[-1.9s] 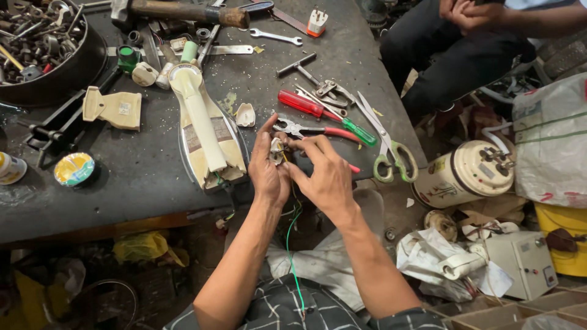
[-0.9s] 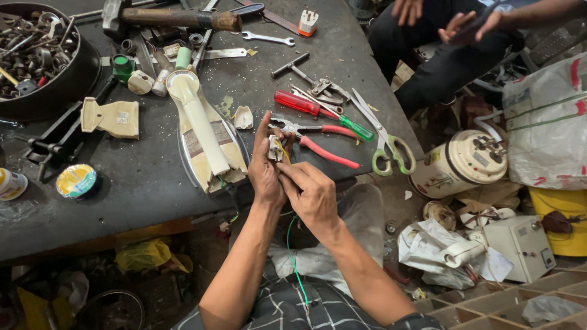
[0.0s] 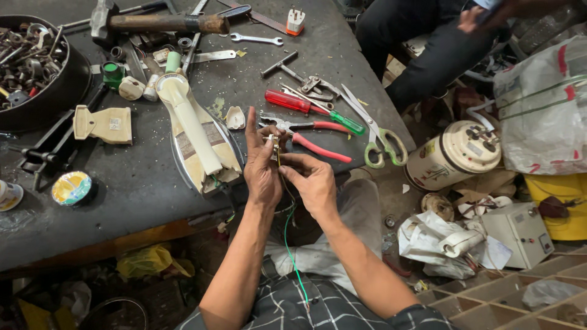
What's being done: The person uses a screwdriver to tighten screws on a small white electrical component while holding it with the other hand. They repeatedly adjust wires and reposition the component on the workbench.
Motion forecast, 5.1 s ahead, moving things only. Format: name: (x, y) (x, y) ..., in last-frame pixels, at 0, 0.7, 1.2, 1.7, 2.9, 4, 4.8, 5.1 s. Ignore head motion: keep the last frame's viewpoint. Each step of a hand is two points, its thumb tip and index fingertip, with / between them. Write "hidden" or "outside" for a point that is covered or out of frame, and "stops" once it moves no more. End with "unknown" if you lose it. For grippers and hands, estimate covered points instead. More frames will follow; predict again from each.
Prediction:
white electrical plug with yellow lead: (273, 145) (298, 156) (312, 172) (313, 173) (345, 196) (336, 208) (332, 211) (337, 228)
green wire: (291, 254) (291, 254) (291, 254) (291, 254) (372, 200) (358, 223) (354, 226) (357, 235)
left hand: (272, 142)/(253, 110) (301, 164)/(290, 136) (316, 172)/(305, 148) (316, 170)/(310, 150) (351, 196)/(346, 174) (343, 212)/(331, 183) (340, 215)/(328, 187) (341, 230)/(341, 209)
right hand: (282, 169)/(282, 157) (311, 168)/(310, 159) (324, 181)/(325, 173) (351, 195)/(349, 184) (363, 207)/(367, 201) (367, 229)/(364, 224) (362, 231)/(360, 226) (357, 240)/(361, 233)

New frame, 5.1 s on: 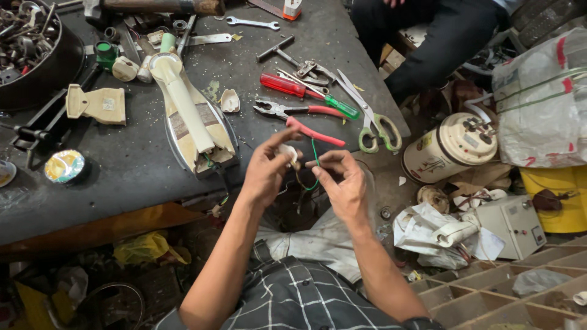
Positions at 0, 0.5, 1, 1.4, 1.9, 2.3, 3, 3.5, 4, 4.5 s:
green wire: (316, 163) (311, 183) (343, 229) (371, 233) (390, 223) (397, 230) (390, 235) (388, 233) (385, 227) (383, 217)
left hand: (295, 154)/(297, 129) (314, 189)/(312, 187) (337, 230)/(336, 224) (360, 235)/(367, 226) (378, 226)/(386, 217) (382, 235)/(392, 224) (376, 241)/(386, 228) (371, 237)/(380, 226) (369, 231)/(379, 221) (367, 221)/(377, 210)
right hand: (316, 169)/(322, 160) (331, 184)/(330, 177) (354, 232)/(354, 225) (377, 229)/(371, 230) (392, 224)/(394, 220) (405, 229)/(398, 228) (393, 229)/(388, 239) (392, 236)/(396, 232) (394, 229)/(390, 223) (386, 218)/(380, 218)

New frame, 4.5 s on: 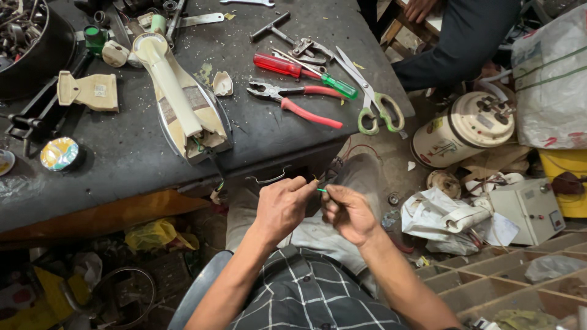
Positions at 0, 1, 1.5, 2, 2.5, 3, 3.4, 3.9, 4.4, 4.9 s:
white electrical plug with yellow lead: hidden hidden hidden hidden hidden (251, 94) (235, 87) (216, 57) (173, 24) (112, 1)
green wire: (322, 190) (329, 158) (323, 136) (312, 100) (298, 99) (277, 82) (290, 95) (236, 76) (169, 48) (104, 35)
left hand: (303, 196)/(315, 181) (317, 162)/(322, 153) (310, 139)/(317, 129) (305, 108)/(306, 101) (288, 99)/(289, 95) (272, 91)/(278, 85) (235, 85)/(249, 61) (217, 51)/(225, 24) (165, 14)/outside outside
right hand: (330, 192)/(323, 192) (339, 165)/(346, 150) (334, 142)/(328, 148) (325, 102)/(319, 86) (320, 95)/(317, 90) (283, 72)/(279, 71) (299, 65)/(294, 60) (234, 68)/(242, 56) (169, 12)/outside outside

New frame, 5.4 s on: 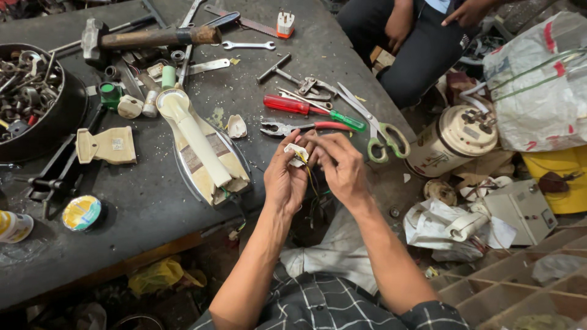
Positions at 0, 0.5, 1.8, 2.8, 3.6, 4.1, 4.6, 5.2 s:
white electrical plug with yellow lead: (296, 155) (299, 155) (292, 189) (311, 201) (316, 190) (316, 188) (317, 192) (310, 193)
green wire: (312, 197) (318, 185) (308, 217) (323, 211) (329, 199) (348, 204) (352, 205) (333, 235)
left hand: (291, 150)/(297, 131) (293, 148)/(299, 137) (289, 183)/(291, 172) (316, 200)/(310, 185) (329, 195)/(319, 176) (329, 199)/(320, 172) (328, 195)/(321, 172) (327, 194)/(320, 175)
right hand: (317, 149)/(311, 138) (319, 167)/(321, 157) (305, 205)/(307, 195) (324, 214)/(326, 206) (336, 206)/(334, 195) (333, 202)/(331, 191) (338, 202)/(341, 191) (324, 198)/(329, 192)

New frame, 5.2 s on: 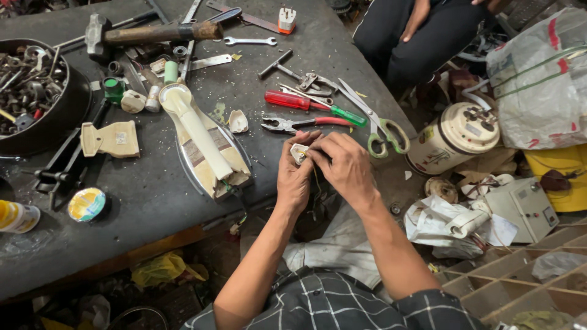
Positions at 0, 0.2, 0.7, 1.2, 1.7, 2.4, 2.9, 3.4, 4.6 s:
white electrical plug with yellow lead: (299, 153) (298, 162) (288, 173) (286, 156) (286, 156) (294, 167) (303, 168) (302, 163) (259, 184)
green wire: (317, 186) (316, 202) (305, 222) (304, 161) (311, 163) (307, 171) (314, 173) (304, 162) (278, 192)
left hand: (314, 153)/(308, 137) (313, 162)/(307, 144) (302, 175)/(295, 155) (298, 158)/(291, 139) (297, 157)/(290, 139) (307, 170)/(298, 151) (312, 173)/(305, 152) (317, 165)/(307, 146) (262, 189)/(264, 165)
right hand: (310, 153)/(314, 147) (308, 162)/(312, 156) (297, 177)/(298, 170) (309, 161)/(314, 157) (301, 161)/(307, 157) (312, 172)/(316, 168) (319, 172)/(319, 171) (310, 158)/(307, 158) (280, 194)/(281, 187)

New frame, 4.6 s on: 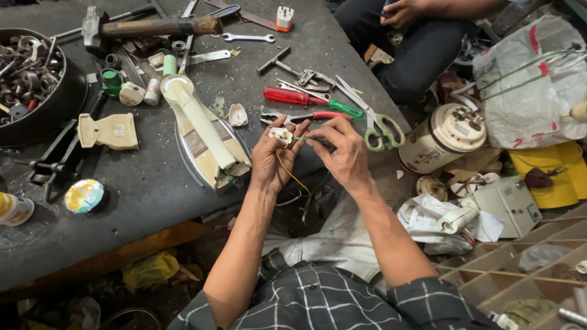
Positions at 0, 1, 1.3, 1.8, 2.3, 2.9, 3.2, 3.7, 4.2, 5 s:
white electrical plug with yellow lead: (281, 137) (263, 144) (262, 142) (261, 137) (264, 136) (262, 137) (261, 130) (263, 105) (267, 98) (278, 100)
green wire: (306, 139) (308, 176) (306, 175) (293, 160) (281, 146) (278, 149) (277, 141) (278, 109) (282, 100) (293, 96)
left hand: (284, 142)/(286, 117) (266, 145)/(268, 121) (265, 142)/(267, 119) (266, 139)/(266, 115) (270, 136)/(268, 116) (269, 140)/(268, 118) (267, 131)/(266, 112) (271, 107)/(268, 90) (275, 100)/(270, 84) (288, 100)/(285, 83)
right hand: (308, 142)/(310, 133) (279, 143)/(278, 136) (278, 142)/(277, 134) (270, 137)/(275, 133) (273, 145)/(274, 138) (268, 147)/(269, 141) (264, 135)/(269, 130) (270, 107)/(271, 102) (272, 96)/(276, 92) (292, 97)/(296, 96)

